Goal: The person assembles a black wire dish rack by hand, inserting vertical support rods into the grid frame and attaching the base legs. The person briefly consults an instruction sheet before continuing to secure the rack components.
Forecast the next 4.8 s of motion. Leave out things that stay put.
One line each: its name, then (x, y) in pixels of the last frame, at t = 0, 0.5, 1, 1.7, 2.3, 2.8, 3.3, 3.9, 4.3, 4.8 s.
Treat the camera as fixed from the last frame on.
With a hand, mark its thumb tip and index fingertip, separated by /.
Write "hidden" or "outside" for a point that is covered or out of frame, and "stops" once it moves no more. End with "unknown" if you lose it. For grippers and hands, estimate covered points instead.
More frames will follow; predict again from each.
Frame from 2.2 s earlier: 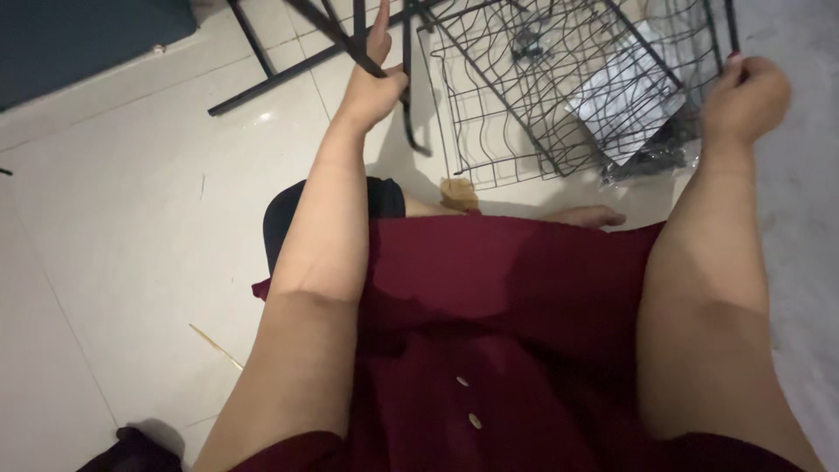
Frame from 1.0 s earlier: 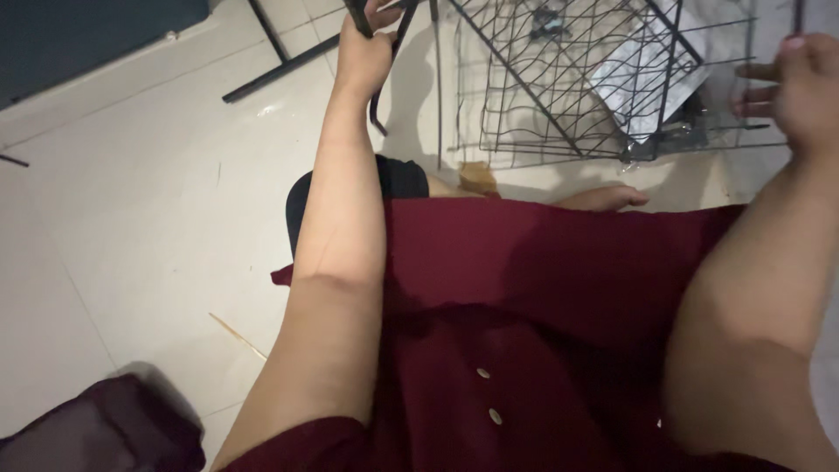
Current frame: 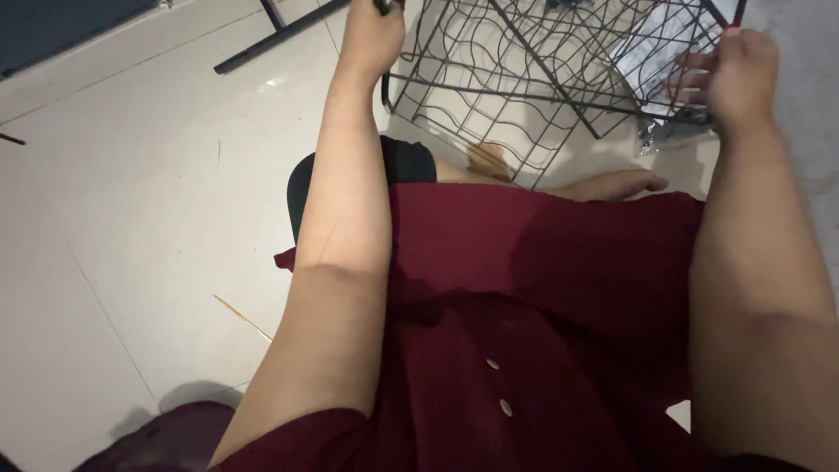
black metal rack side frame: (391, 20) (389, 18) (386, 9) (388, 7) (388, 12) (390, 14) (406, 26) (408, 24) (395, 9) (397, 5)
black wire rack shelf: (557, 33) (554, 34) (547, 42) (555, 45) stops
left hand: (394, 2)/outside outside outside (403, 4)/outside (401, 5)/outside (403, 9)/outside (407, 8)/(403, 1) (409, 5)/outside (410, 16)/outside (407, 16)/outside
right hand: (733, 32)/(716, 39) (700, 37)/(716, 47) (681, 53)/(717, 27) (685, 69)/(712, 32) (684, 72)/(709, 35) (684, 70)/(708, 36) (688, 69)/(716, 28) (680, 73)/(704, 37) (673, 78)/(698, 44) (673, 75)/(693, 40)

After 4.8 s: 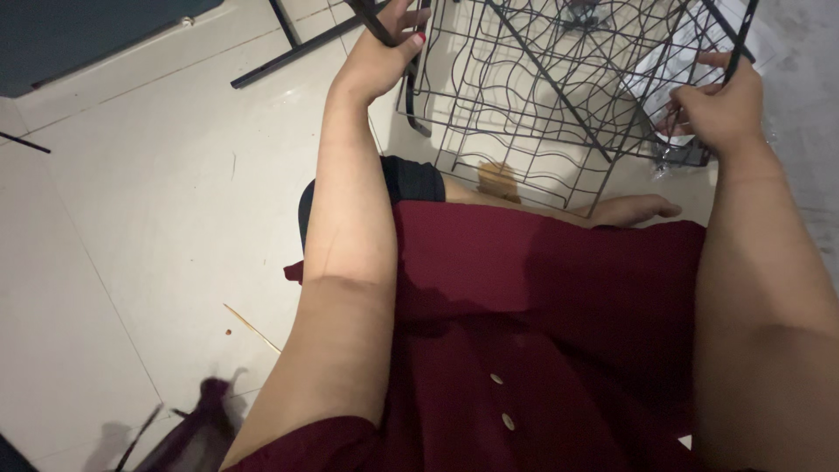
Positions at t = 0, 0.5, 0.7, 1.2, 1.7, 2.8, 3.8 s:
black metal rack side frame: (410, 29) (411, 31) (411, 30) (414, 30) (413, 31) (414, 39) (395, 22)
left hand: (420, 39)/outside (422, 41)/outside (421, 41)/outside (421, 42)/outside (424, 43)/outside (427, 31)/outside outside

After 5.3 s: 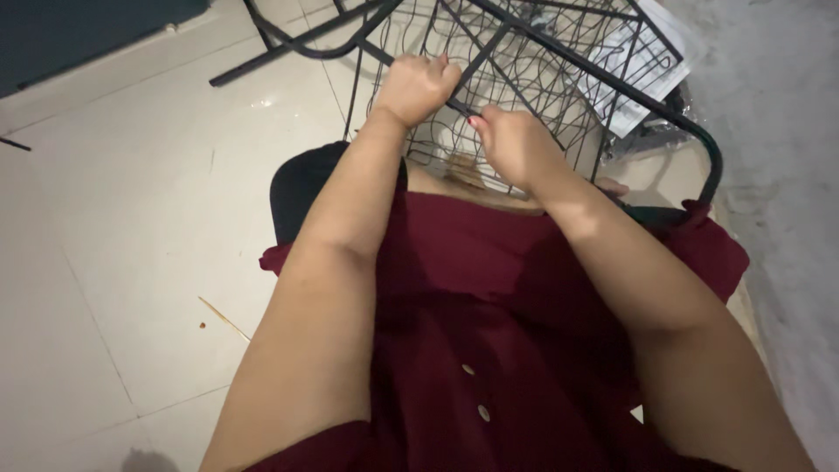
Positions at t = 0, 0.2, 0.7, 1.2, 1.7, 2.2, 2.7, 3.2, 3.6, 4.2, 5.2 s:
black metal rack side frame: (482, 59) (486, 60) (394, 72) (416, 42) (429, 41) (489, 9) (472, 58) (475, 57) (463, 55) (476, 76) (422, 109)
black U-shaped tube handle: (708, 151) (725, 154) (717, 114) (662, 182) (617, 199) (758, 188) (709, 254) (702, 277) (695, 270) (642, 314) (772, 197)
left hand: (446, 70)/(443, 73) (449, 76)/(448, 75) (433, 1)/(454, 43) outside/(453, 4) outside (470, 44)/(454, 58) (439, 99)/(419, 103) (438, 83)/(431, 74) (391, 13)/outside (404, 9)/(401, 10) (475, 133)/(454, 116)
right hand: (473, 118)/(487, 128) (476, 122)/(492, 130) (447, 154)/(460, 147) (473, 38)/(492, 52) (472, 56)/(475, 38) (481, 114)/(487, 133) (456, 153)/(464, 168) (457, 153)/(466, 162) (447, 154)/(456, 165) (441, 166)/(439, 186) (516, 145)/(536, 139)

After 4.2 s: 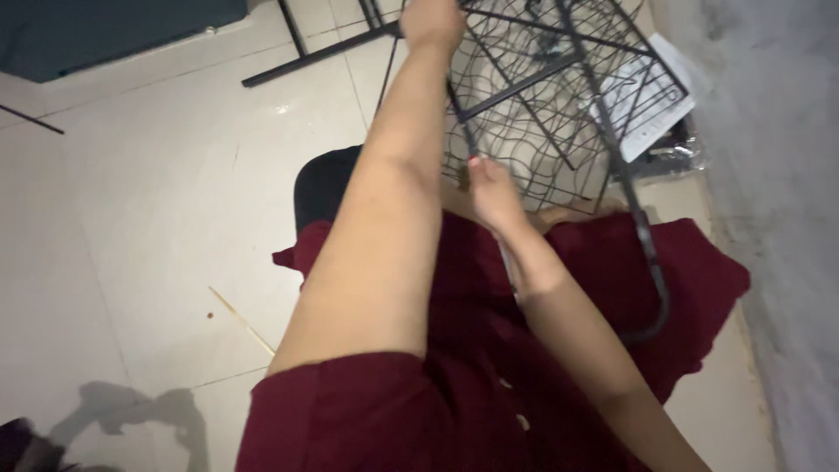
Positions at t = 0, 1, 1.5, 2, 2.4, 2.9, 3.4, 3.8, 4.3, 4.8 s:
black metal rack side frame: (511, 79) (472, 97) (413, 217) (422, 270) (490, 205) (470, 241) (479, 273) (457, 204) (465, 171) (441, 247)
black U-shaped tube handle: (658, 315) (795, 192) (838, 324) (819, 365) (732, 368) outside outside (785, 255) (775, 270) (795, 315)
left hand: (447, 13)/(444, 14) (520, 123)/(501, 106) (545, 272)/(506, 246) (546, 328)/(516, 302) (515, 264)/(527, 251) (555, 220)/(555, 175) (545, 253)/(524, 233) (517, 164)/(507, 145) (504, 246)/(500, 222) (487, 286)/(489, 278)
right hand: (473, 160)/(468, 180) (559, 136)/(576, 134) (591, 283)/(612, 279) (612, 347)/(646, 336) (614, 220)/(636, 161) (597, 216)/(620, 210) (617, 260)/(637, 247) (543, 291)/(546, 270) (567, 271)/(562, 254) (608, 326)/(629, 313)

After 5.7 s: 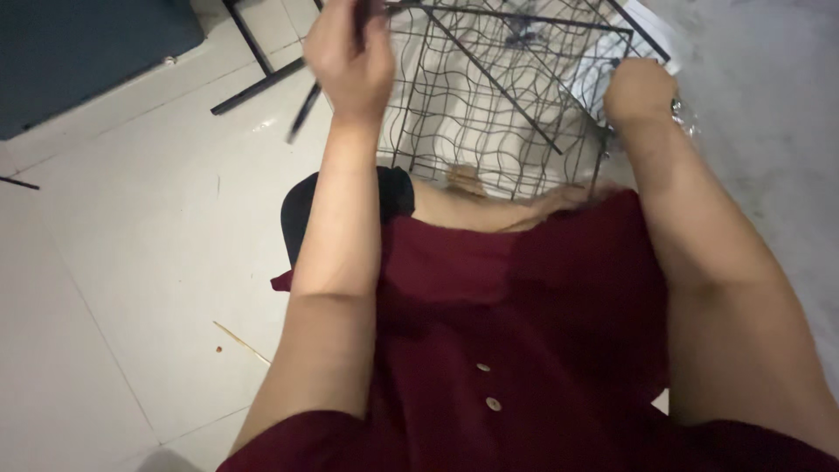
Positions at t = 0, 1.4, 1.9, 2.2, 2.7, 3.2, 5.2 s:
black metal rack side frame: (343, 46) (333, 20) (339, 17) (349, 27) (341, 20) (359, 24) (399, 26)
black wire rack shelf: (505, 98) (549, 13) (556, 34) (558, 42) (552, 46) (541, 49) hidden
left hand: outside outside outside outside outside (342, 8)/outside outside
right hand: (616, 75)/(630, 66) outside unknown

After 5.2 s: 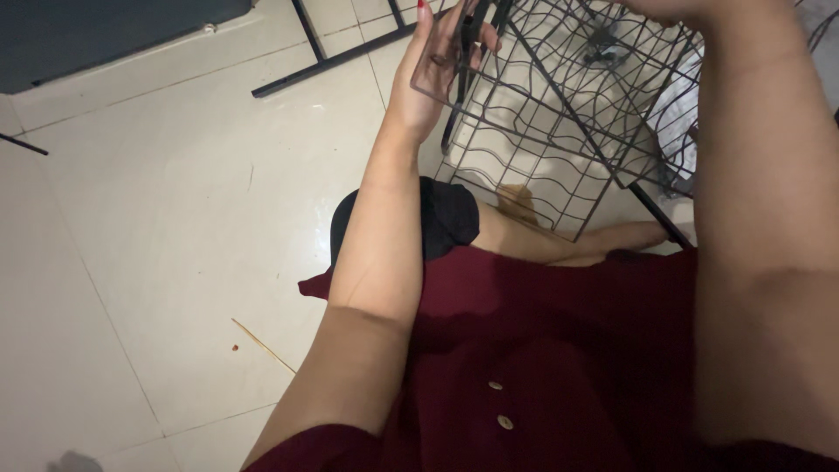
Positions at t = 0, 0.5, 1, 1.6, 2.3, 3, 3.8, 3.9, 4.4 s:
black metal rack side frame: (465, 46) (465, 52) (465, 54) (468, 46) (474, 36) (451, 43) (427, 34) (416, 31) (451, 12)
black wire rack shelf: hidden (614, 78) (591, 84) (605, 82) (615, 82) (621, 79) (595, 112) (577, 105) (567, 104)
left hand: (420, 13)/outside (415, 6)/outside (454, 17)/outside (438, 10)/(500, 0) (429, 12)/outside (431, 28)/(468, 2) (443, 68)/(447, 35) (435, 61)/(435, 22) (436, 61)/(446, 36)

